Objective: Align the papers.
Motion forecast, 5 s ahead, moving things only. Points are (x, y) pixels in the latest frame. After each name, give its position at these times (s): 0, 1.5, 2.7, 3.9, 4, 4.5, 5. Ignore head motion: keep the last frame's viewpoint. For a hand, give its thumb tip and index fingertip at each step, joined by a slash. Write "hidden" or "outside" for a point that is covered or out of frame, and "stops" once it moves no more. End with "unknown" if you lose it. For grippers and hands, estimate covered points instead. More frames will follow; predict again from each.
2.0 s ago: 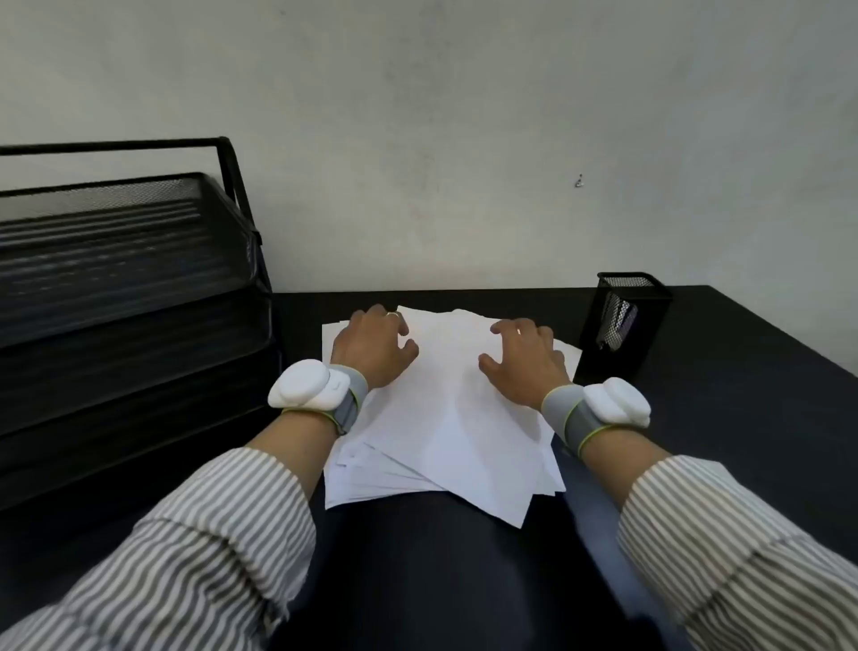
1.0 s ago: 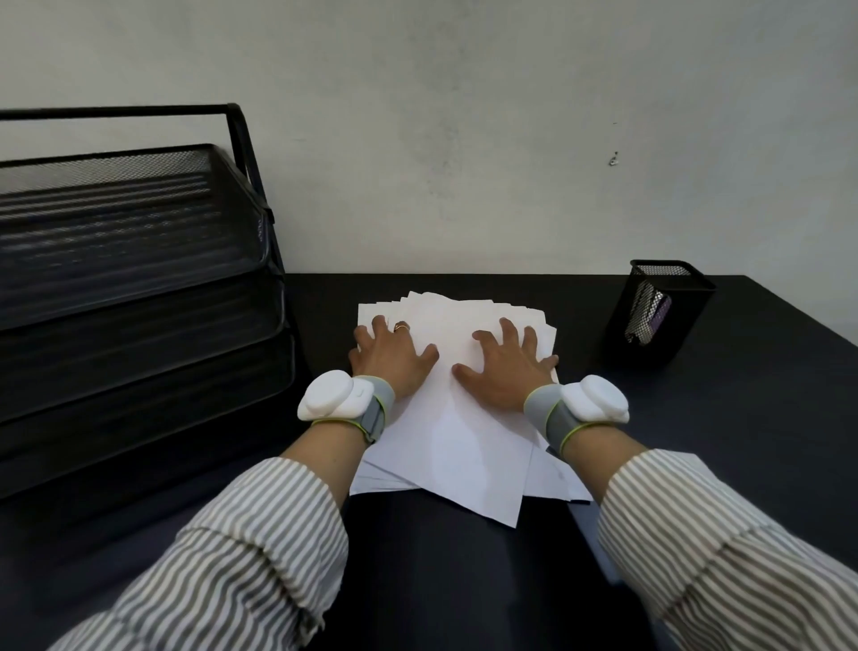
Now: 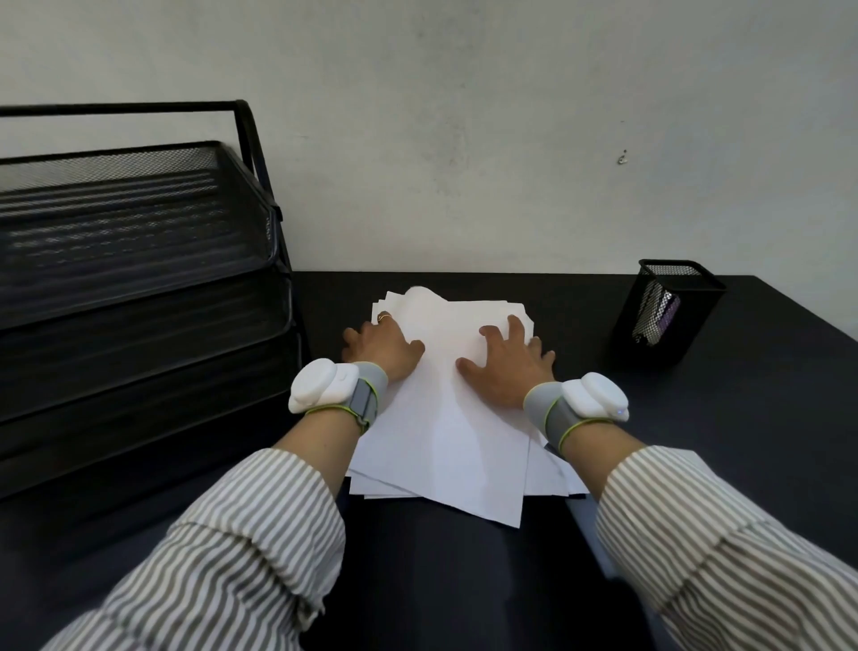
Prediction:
stack of white papers: (453, 392) (456, 311) (477, 236) (477, 234) (478, 233) (475, 234) (470, 234)
left hand: (414, 342)/(383, 324) (382, 258)/(379, 243) (395, 247)/(392, 233) (393, 95)/(411, 57) (390, 102)/(397, 53) (384, 181)/(362, 157) (384, 221)/(375, 215)
right hand: (461, 359)/(487, 331) (523, 270)/(519, 263) (545, 244)/(549, 229) (582, 124)/(577, 65) (583, 124)/(582, 65) (564, 197)/(580, 170) (536, 231)/(538, 225)

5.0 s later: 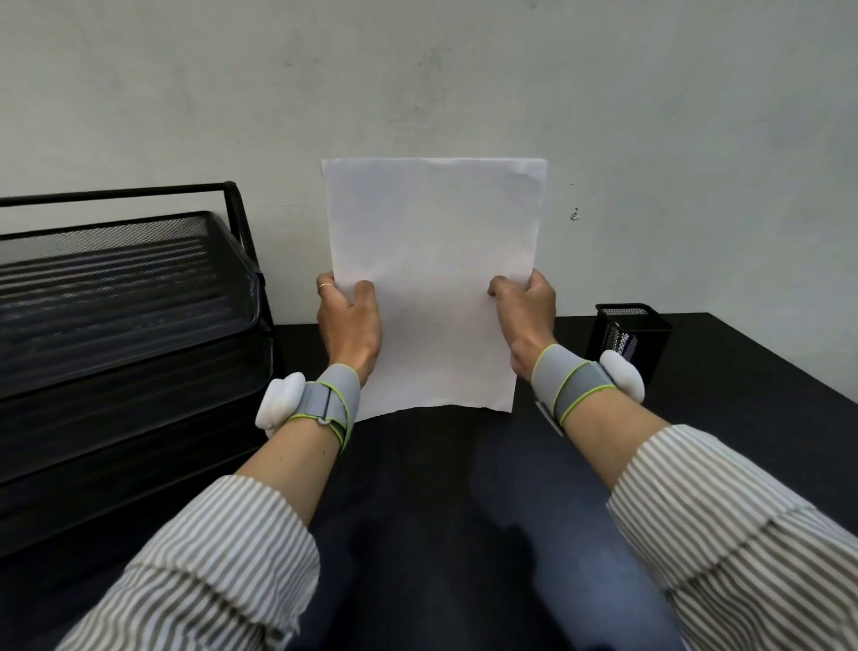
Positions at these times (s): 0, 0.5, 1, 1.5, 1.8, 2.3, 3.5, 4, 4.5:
stack of white papers: (434, 293) (434, 282) (436, 287) (434, 290) (433, 290) (428, 299) (403, 414) (397, 418) (393, 413)
left hand: (359, 282)/(350, 276) (357, 273)/(346, 266) (358, 257)/(352, 253) (360, 281)/(356, 280) (359, 283)/(355, 281) (355, 290)/(350, 288) (338, 386)/(323, 372) (333, 402)/(326, 388) (334, 401)/(330, 383)
right hand: (495, 285)/(496, 281) (498, 278)/(498, 274) (498, 280)/(500, 276) (493, 291)/(495, 287) (492, 293)/(493, 290) (490, 293)/(493, 287) (459, 386)/(466, 362) (452, 397)/(459, 361) (453, 401)/(455, 373)

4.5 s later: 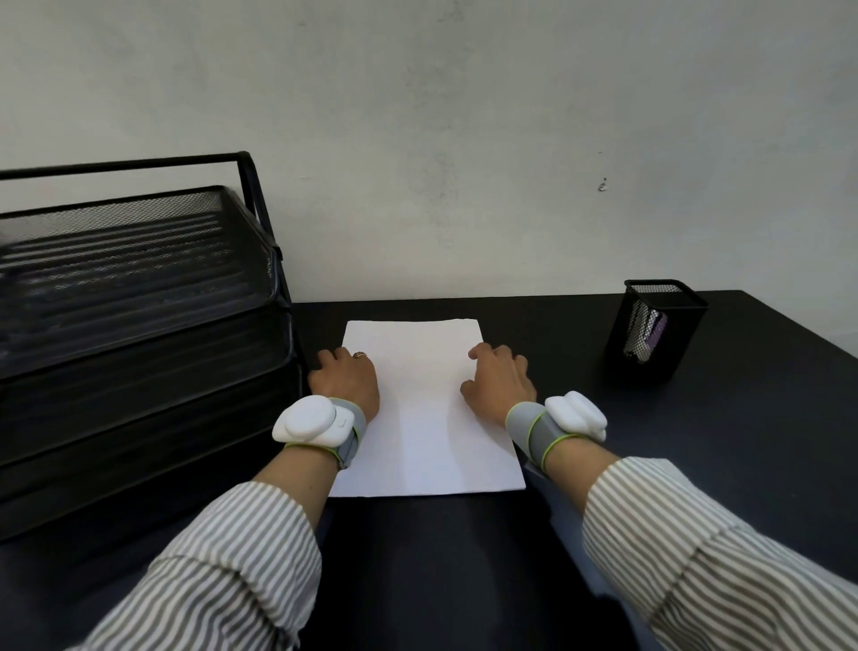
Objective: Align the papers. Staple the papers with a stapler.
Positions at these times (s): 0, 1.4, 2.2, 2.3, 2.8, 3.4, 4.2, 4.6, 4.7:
small pink and white stapler: (645, 332) (645, 332) (652, 339) (651, 340) (654, 332) (664, 295) (629, 250) (533, 318) (520, 327)
left hand: (353, 379)/(349, 361) (637, 328)/(607, 287) (677, 334)/(634, 294) (678, 334)/(636, 294) (677, 335)/(636, 297) (677, 332)/(633, 298) (618, 257)/(608, 256) (541, 311)/(529, 319) (531, 317)/(518, 322)
right hand: (474, 380)/(475, 351) (668, 285)/(652, 280) (653, 296)/(660, 296) (656, 296)/(662, 293) (656, 296)/(663, 294) (647, 283)/(671, 273) (598, 237)/(637, 219) (516, 293)/(544, 282) (513, 295)/(533, 293)

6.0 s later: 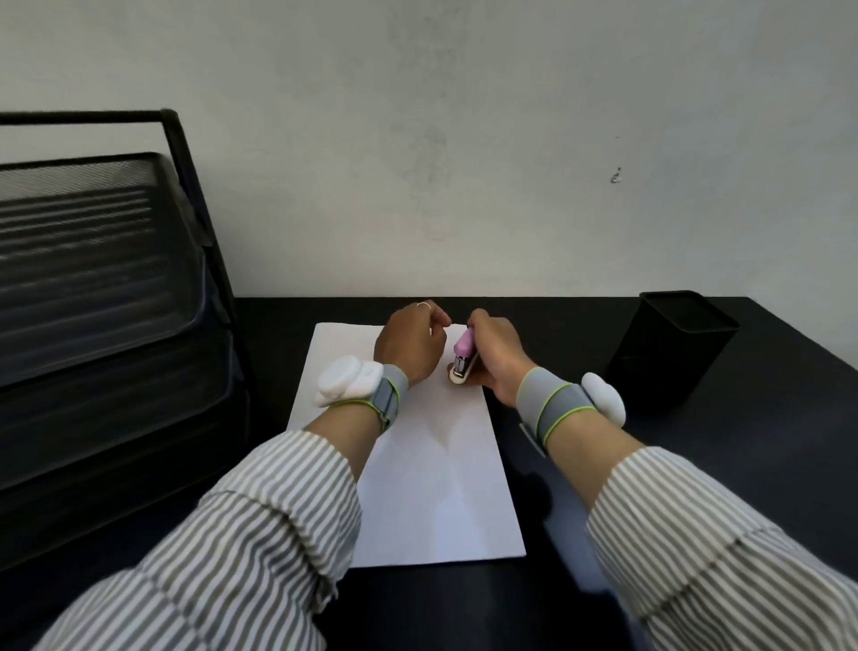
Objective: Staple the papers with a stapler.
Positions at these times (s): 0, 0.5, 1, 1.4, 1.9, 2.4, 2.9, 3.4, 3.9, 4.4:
small pink and white stapler: (464, 353) (459, 362) (459, 362) (473, 339) (475, 275) (458, 295) (457, 303) stops
right hand: (470, 328)/(454, 351) (465, 332)/(450, 356) (463, 334)/(446, 365) (477, 308)/(470, 326) (478, 253)/(476, 263) (455, 272)/(452, 301) (454, 272)/(449, 307) (457, 272)/(448, 308) (457, 268)/(458, 290) (455, 267)/(455, 287)

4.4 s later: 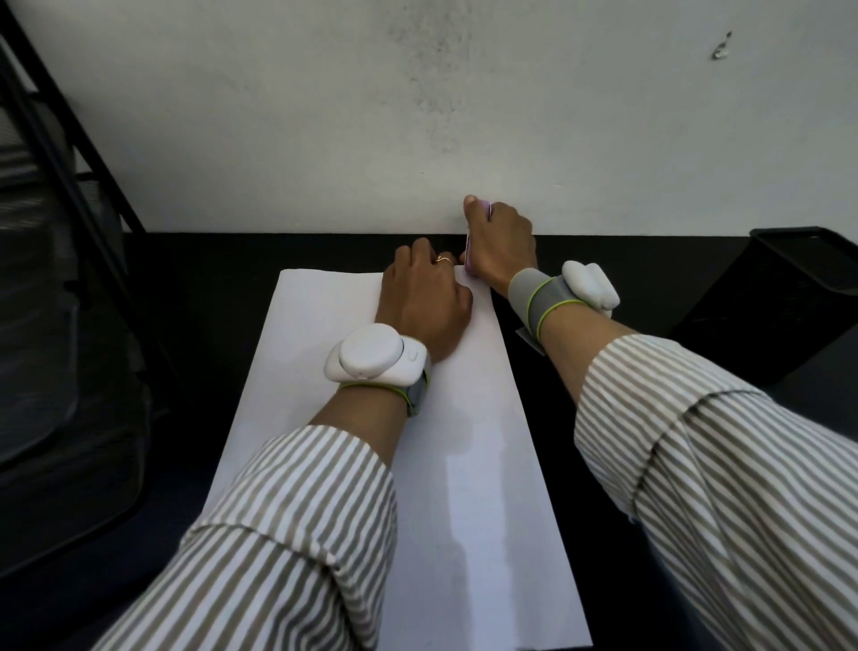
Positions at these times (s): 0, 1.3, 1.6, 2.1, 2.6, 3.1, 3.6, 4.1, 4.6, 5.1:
small pink and white stapler: (471, 244) (480, 239) (482, 237) (495, 236) (505, 235) (538, 253) (623, 271) (744, 233) outside outside
left hand: (458, 275)/(445, 257) (458, 276)/(450, 254) (461, 277)/(449, 260) (462, 272)/(450, 250) (462, 269)/(456, 246) (458, 276)/(468, 257) (462, 285)/(470, 264) (510, 261)/(516, 239) outside/(830, 187) outside/(741, 230)
right hand: (475, 193)/(472, 222) (487, 193)/(470, 230) (490, 198)/(472, 226) (501, 203)/(483, 229) (525, 208)/(503, 232) (555, 211)/(531, 241) (633, 223)/(615, 259) (733, 168)/(713, 228) outside (812, 248)/(856, 226)

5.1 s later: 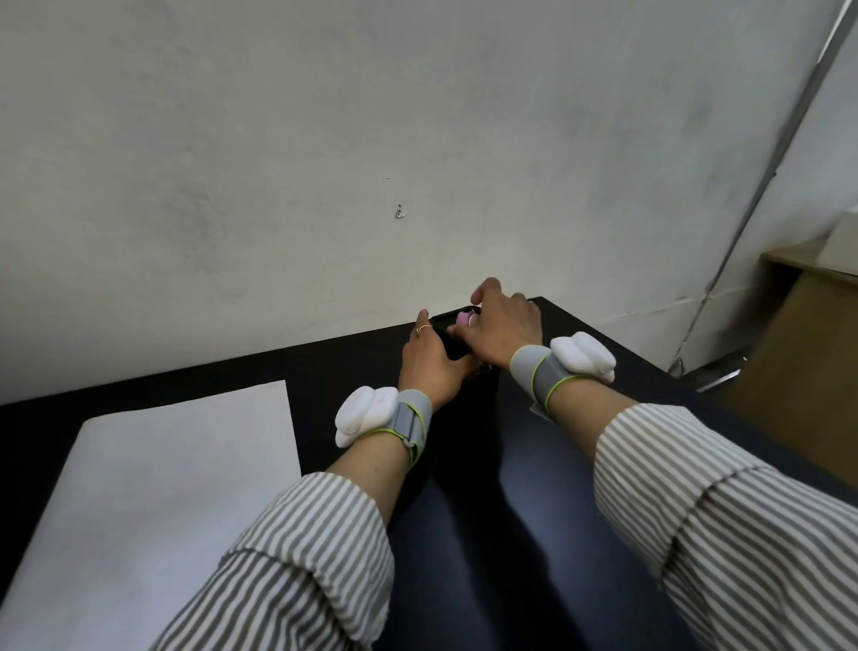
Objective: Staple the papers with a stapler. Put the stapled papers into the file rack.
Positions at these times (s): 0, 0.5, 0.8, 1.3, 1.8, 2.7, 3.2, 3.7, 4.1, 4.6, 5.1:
stack of white papers: (172, 514) (172, 514) (172, 514) (172, 514) (181, 531) (206, 538) (196, 445) (195, 378) (214, 380) (224, 464) outside
small pink and white stapler: (466, 323) (470, 372) stops
left hand: (483, 350)/(428, 314) (468, 361)/(423, 312) (428, 364)/(403, 323) (261, 425)/(264, 398) (133, 526)/(70, 503) (79, 523)/(107, 506) (39, 435)/(44, 402) (25, 405)/(17, 367) (65, 455)/(89, 444) (22, 523)/(72, 509) outside
right hand: (455, 320)/(478, 302) (461, 330)/(468, 326) (466, 307)/(456, 304) (323, 429)/(327, 409) (262, 487)/(289, 451) (299, 469)/(328, 438) (312, 392)/(299, 386) (333, 362)/(325, 358) (334, 371)/(330, 361) (329, 402)/(337, 362) (208, 525)/(224, 464)

